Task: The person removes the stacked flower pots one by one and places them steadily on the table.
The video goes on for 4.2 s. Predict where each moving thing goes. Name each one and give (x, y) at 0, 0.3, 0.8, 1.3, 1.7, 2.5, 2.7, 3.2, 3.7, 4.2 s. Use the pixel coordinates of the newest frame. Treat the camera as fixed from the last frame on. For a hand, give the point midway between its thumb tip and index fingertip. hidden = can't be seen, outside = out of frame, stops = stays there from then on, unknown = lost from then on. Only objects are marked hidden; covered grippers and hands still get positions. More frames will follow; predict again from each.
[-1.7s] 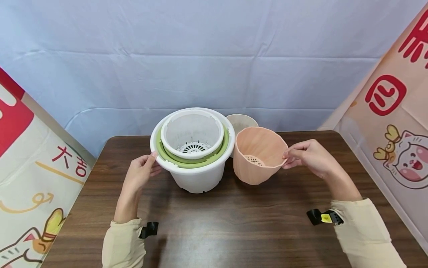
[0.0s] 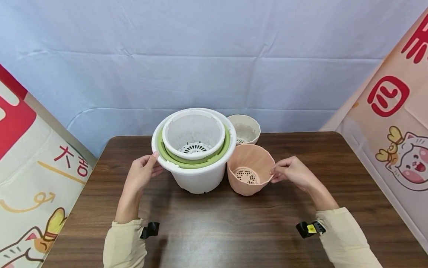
right hand: (275, 171) (275, 171) (275, 169) (277, 165) (277, 161) (277, 148) (276, 146) (269, 144) (261, 142) (252, 141)

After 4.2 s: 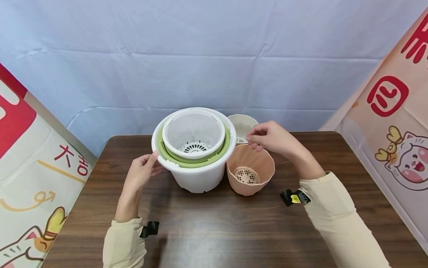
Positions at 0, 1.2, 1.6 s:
right hand: (252, 141) (236, 136) (232, 134)

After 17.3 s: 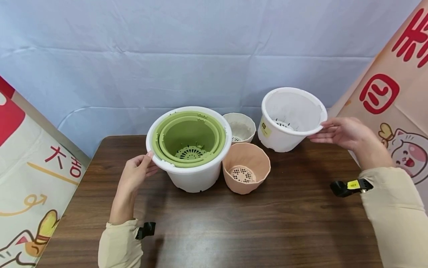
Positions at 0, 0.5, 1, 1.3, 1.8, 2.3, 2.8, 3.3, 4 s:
medium white flower pot with yellow label: (290, 120) (286, 129) (284, 135) (283, 137) (282, 139) (281, 140) (280, 139) (278, 135) (277, 133)
right hand: (324, 124) (317, 133) (313, 140) (311, 142) (308, 145) (307, 146) (305, 145) (301, 142) (300, 142)

